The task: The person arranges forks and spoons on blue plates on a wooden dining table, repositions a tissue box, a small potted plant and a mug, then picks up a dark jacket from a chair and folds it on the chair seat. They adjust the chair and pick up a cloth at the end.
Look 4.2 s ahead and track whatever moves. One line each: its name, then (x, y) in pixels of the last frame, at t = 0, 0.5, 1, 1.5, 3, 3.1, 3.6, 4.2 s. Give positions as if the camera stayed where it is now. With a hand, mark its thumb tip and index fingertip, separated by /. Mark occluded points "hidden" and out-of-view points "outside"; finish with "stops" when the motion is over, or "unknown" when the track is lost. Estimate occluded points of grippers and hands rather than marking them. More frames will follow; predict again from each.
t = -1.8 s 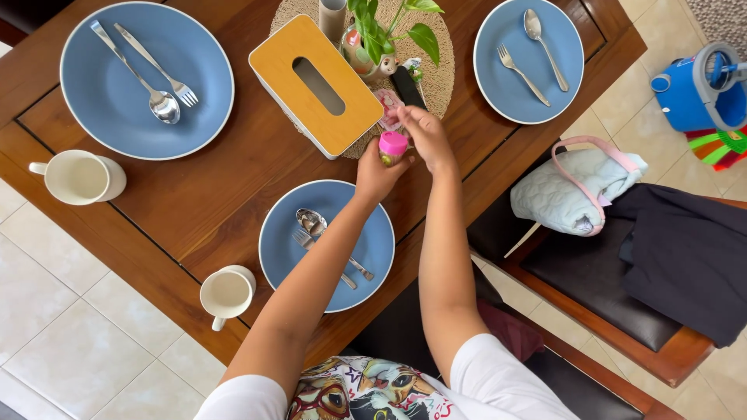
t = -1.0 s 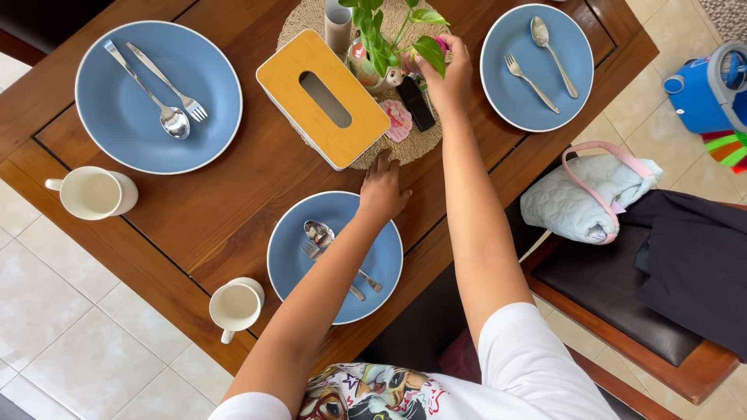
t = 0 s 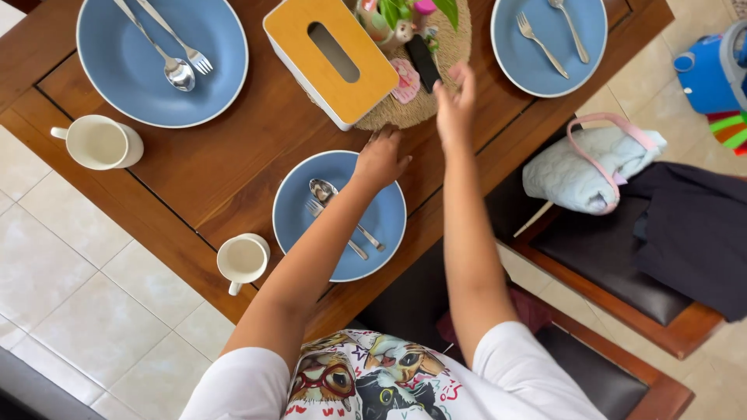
maroon cloth bag: (525, 310) (525, 310) (509, 353) (481, 359) (448, 342) (444, 344) (454, 354) (451, 332)
wooden chair with dark padding: (531, 344) (531, 344) (531, 344) (531, 344) (531, 344) (531, 344) (531, 344) outside
left hand: (408, 163)/(400, 136) (431, 327)/(438, 315) (400, 375)/(403, 360) (434, 408)/(434, 392) (522, 392)/(497, 371) (523, 385)/(496, 361) (547, 416)/(529, 400) outside
right hand: (436, 86)/(456, 62) (427, 293)/(428, 283) (508, 372)/(551, 393) (483, 392)/(483, 395) (516, 358)/(514, 345) (507, 360)/(507, 344) (543, 418)/(539, 405) outside

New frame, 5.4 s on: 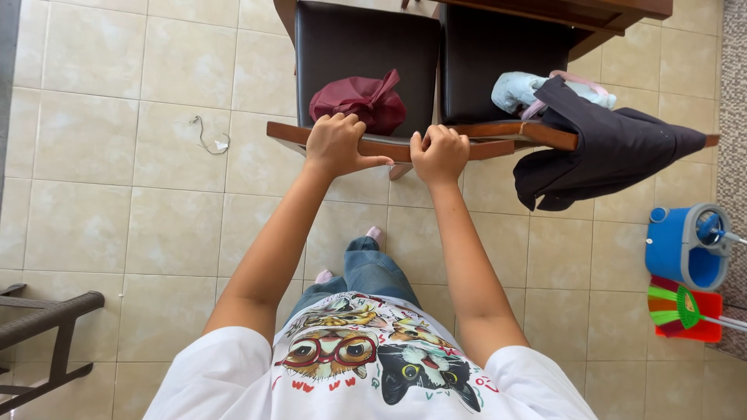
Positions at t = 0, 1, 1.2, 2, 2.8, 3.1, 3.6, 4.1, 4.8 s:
wooden chair with dark padding: (371, 117) (367, 138) (370, 127) (370, 132) (373, 111) (377, 98) (383, 76) (374, 65) (380, 48)
left hand: (391, 165)/(353, 141) (340, 146)/(320, 143) (344, 128)/(309, 136) (340, 133)/(311, 132) (341, 110)/(317, 106) (345, 95)/(320, 98) (348, 71)/(329, 72) (339, 52)/(318, 60) (343, 34)/(338, 37)
right hand: (417, 131)/(426, 148) (420, 152)/(433, 150) (421, 144)/(434, 154) (423, 144)/(439, 158) (425, 115)/(445, 130) (428, 100)/(446, 116) (433, 69)/(449, 89) (424, 57)/(440, 79) (432, 59)/(442, 66)

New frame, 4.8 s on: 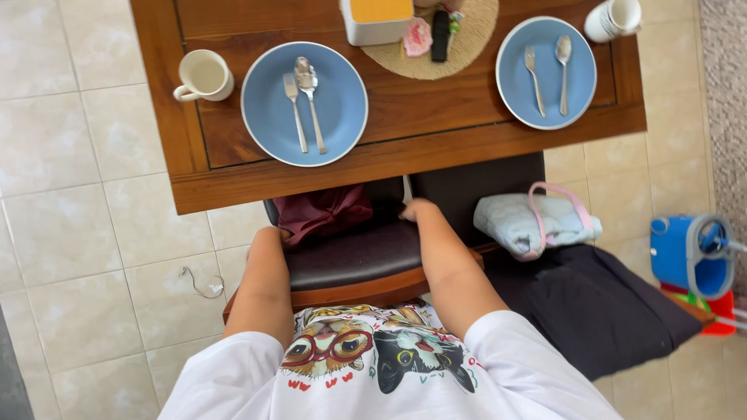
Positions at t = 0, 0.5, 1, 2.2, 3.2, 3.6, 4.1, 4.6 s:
dark jacket: (601, 306) (601, 306) (601, 306) (582, 324) (564, 310) (629, 320) outside (742, 156)
left hand: (304, 245)/(299, 235) (354, 204)/(354, 200) (531, 242)/(535, 228) (526, 282)/(484, 280) (519, 259)/(495, 266) (604, 263)/(580, 254) (687, 198)/(686, 194) (701, 172)/(677, 166)
right hand: (399, 218)/(411, 212) (375, 212)/(388, 208) (513, 225)/(515, 221) (620, 285)/(621, 275) (587, 278)/(590, 262) (633, 303)/(605, 273) outside outside/(725, 131)

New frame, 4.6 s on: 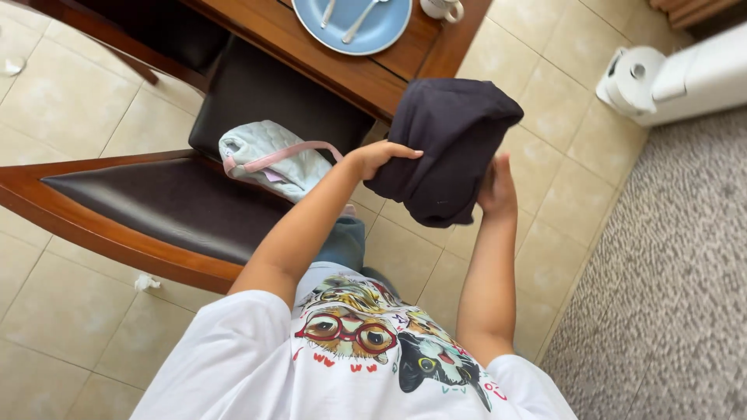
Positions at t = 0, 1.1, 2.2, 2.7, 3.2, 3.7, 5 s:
dark jacket: (446, 146) (389, 108) (334, 94) (302, 90) (285, 110) (285, 135) (287, 167)
light blue bag with pink handles: (278, 161) (273, 161) outside outside outside stops
left hand: (418, 156)/(421, 160) (304, 176)/(282, 191) outside outside (195, 106)/(217, 115) (232, 124)/(223, 120) (241, 120)/(218, 117)
right hand: (508, 152)/(469, 138) (406, 122)/(397, 118) (355, 113)/(351, 102) (321, 105)/(316, 93) (304, 118)/(295, 96) (312, 116)/(302, 106) (296, 150)/(291, 154)

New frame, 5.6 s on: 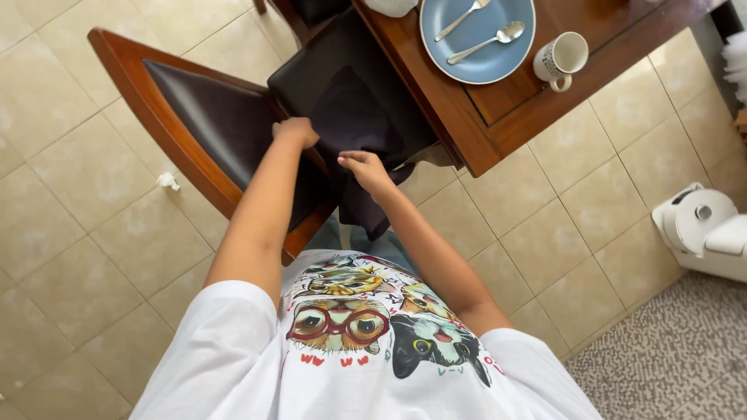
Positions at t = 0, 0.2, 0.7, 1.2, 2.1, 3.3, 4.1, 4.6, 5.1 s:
wooden chair with dark padding: (280, 134) (286, 137) (297, 133) (299, 134) (282, 150) (266, 158) stops
dark jacket: (360, 142) (350, 148) (331, 121) (331, 121) (331, 121) (383, 154) (359, 138) (325, 137) (349, 128)
left hand: (312, 136)/(308, 131) (290, 108)/(282, 102) (232, 90)/(212, 65) (242, 95)/(214, 76) (218, 120)/(193, 100) (387, 126)/(394, 129) (311, 69)/(311, 42) unknown
right hand: (341, 159)/(338, 156) (347, 114)/(349, 108) (298, 152)/(324, 157) (307, 175)/(337, 196) (296, 204)/(325, 218) (429, 172)/(441, 131) (444, 170)/(450, 172) (359, 235)/(356, 208) (387, 169)/(393, 159)

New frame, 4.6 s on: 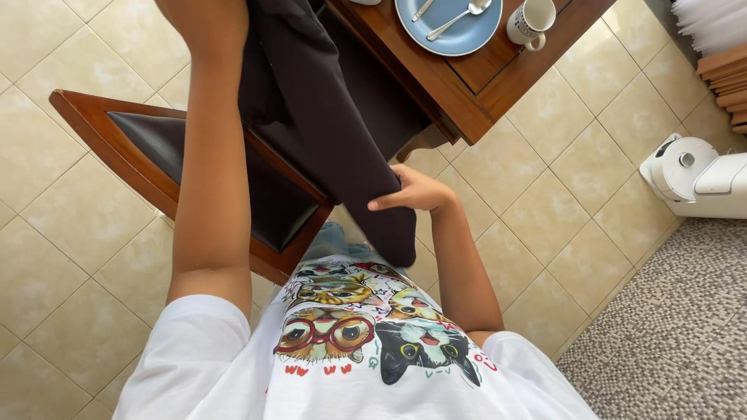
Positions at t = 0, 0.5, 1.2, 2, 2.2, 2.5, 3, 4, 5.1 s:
dark jacket: (327, 117) (345, 113) (349, 103) (336, 96) (338, 102) (330, 91) (321, 99) (327, 105) (328, 105)
right hand: (374, 207)/(366, 184) (388, 147)/(391, 138) (370, 165)/(397, 166) (378, 181)/(376, 184) (396, 177)/(398, 181) (399, 173)/(417, 173) (401, 180)/(401, 174) (393, 201)/(394, 199) (437, 164)/(436, 158)

